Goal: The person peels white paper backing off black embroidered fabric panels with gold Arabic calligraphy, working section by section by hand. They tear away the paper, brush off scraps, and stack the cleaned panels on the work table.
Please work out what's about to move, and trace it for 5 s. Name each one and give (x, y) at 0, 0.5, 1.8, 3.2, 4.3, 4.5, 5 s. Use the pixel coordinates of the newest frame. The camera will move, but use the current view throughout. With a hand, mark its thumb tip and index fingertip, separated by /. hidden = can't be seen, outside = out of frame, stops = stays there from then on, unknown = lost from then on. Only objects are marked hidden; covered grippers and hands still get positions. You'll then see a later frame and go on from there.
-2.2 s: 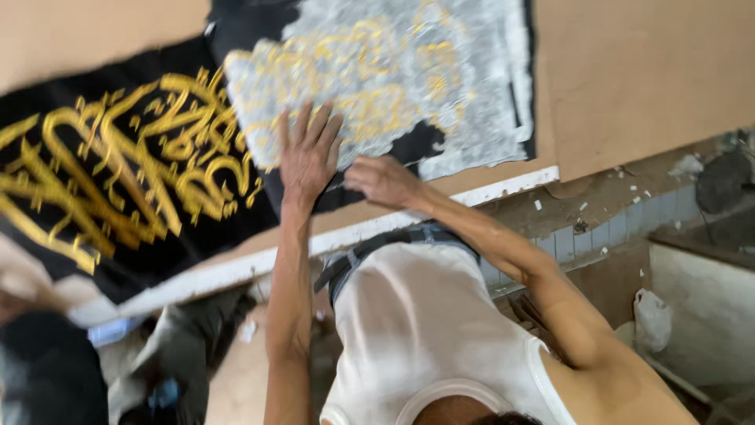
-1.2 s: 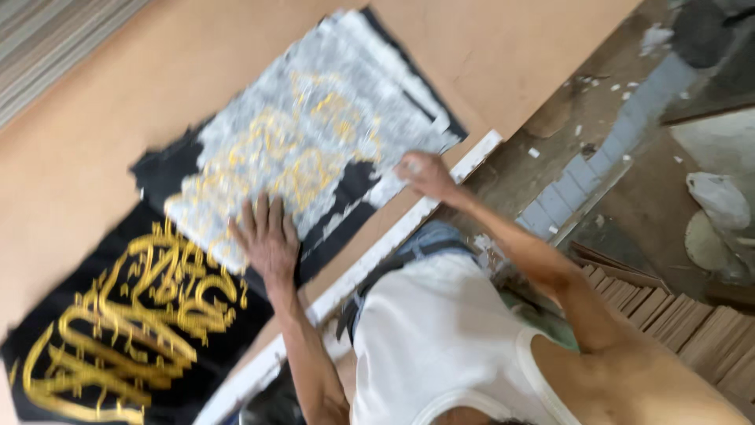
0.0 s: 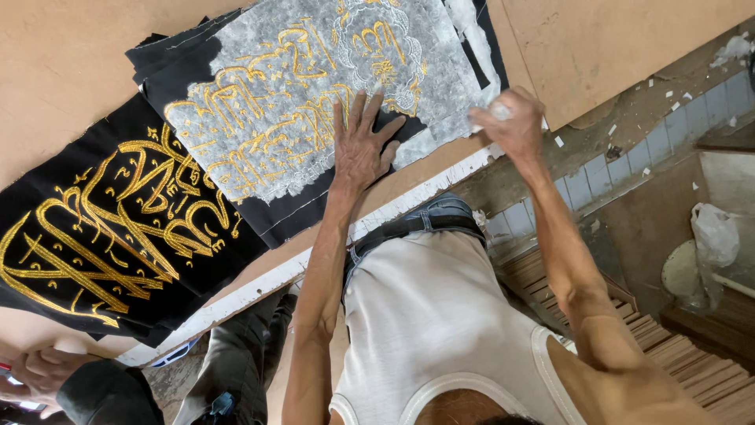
torn white paper backing: (498, 112) (429, 111) (521, 75) outside (357, 38) (374, 48) (381, 56)
left hand: (397, 145)/(402, 118) (407, 141)/(412, 117) (425, 119)/(427, 87) (304, 106)/(239, 67) (370, 92)/(310, 6) stops
right hand: (473, 111)/(491, 114) (429, 112)/(434, 106) (517, 79)/(512, 70) outside (352, 48)/(344, 13) (356, 49)/(354, 37) (353, 60)/(357, 37)

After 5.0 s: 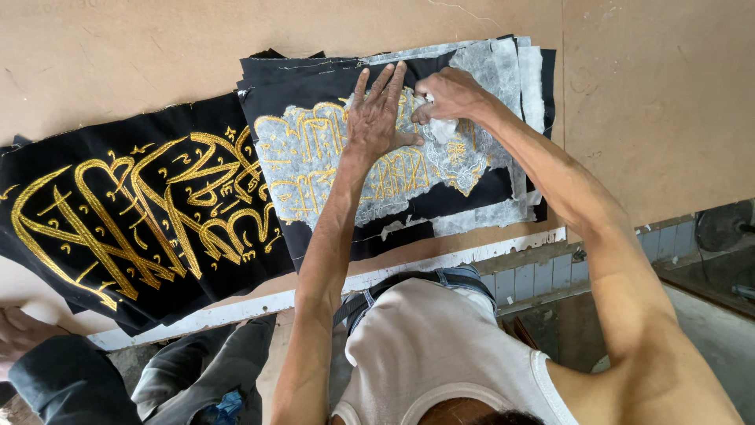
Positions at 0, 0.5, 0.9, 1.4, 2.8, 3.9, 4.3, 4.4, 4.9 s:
torn white paper backing: (439, 124) (531, 80) (478, 88) (523, 83) (493, 167) (476, 157) (515, 149) (535, 169) (496, 188)
left hand: (424, 151)/(401, 64) (421, 154)/(410, 74) (460, 130)/(452, 63) (463, 131)/(448, 52) (463, 96)/(465, 71) (464, 182)/(480, 116) (470, 201)/(483, 115) (471, 201)/(482, 116) (491, 173)/(485, 137)
right hand: (413, 118)/(423, 100) (512, 75)/(532, 87) (467, 86)/(461, 48) (517, 60)/(525, 55) (488, 177)/(491, 166) (476, 158)/(485, 150) (510, 136)/(517, 138) (536, 144)/(541, 150) (487, 188)/(495, 169)

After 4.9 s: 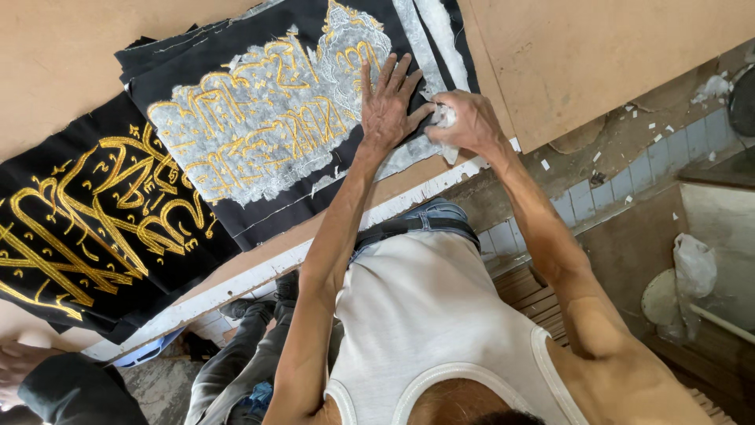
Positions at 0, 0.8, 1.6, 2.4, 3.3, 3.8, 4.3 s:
torn white paper backing: (444, 120) (459, 159) hidden (354, 163) (365, 160) (345, 175) (375, 161)
left hand: (435, 107)/(418, 70) (425, 110)/(419, 62) (421, 154)/(405, 112) (349, 182)/(319, 152) (322, 180)/(307, 150) (324, 161)/(305, 134) (322, 163)/(304, 135)
right hand: (434, 123)/(437, 100) (458, 140)/(457, 141) (411, 118)/(399, 105) (344, 159)/(336, 152) (350, 167)/(342, 156) (337, 184)/(328, 175) (359, 166)/(358, 165)

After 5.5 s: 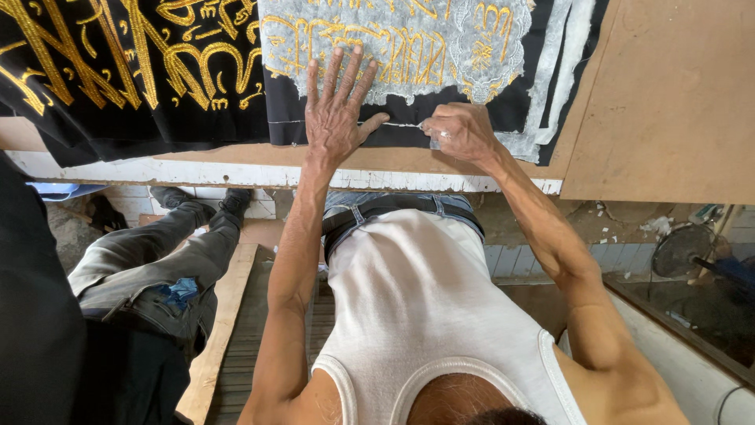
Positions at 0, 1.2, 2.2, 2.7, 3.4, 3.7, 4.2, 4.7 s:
black panel with gold calligraphy and medallion: (410, 41) (410, 41) (410, 41) (410, 44) (97, 19) stops
torn white paper backing: (438, 139) (420, 99) hidden hidden hidden hidden hidden hidden
white paper backing sheet: hidden hidden hidden hidden (440, 52) (440, 52) (435, 36) (479, 27)
left hand: (391, 122)/(375, 62) (342, 93)/(338, 96) (472, 147)/(479, 126) (474, 106)/(473, 99) (29, 55)/(12, 46) (361, 20)/outside (388, 53)/outside (381, 54)/outside
right hand: (430, 131)/(430, 130) (406, 92)/(398, 92) (476, 211)/(475, 220) (478, 197)/(481, 188) (445, 119)/(450, 99) outside outside (469, 10)/(491, 15)

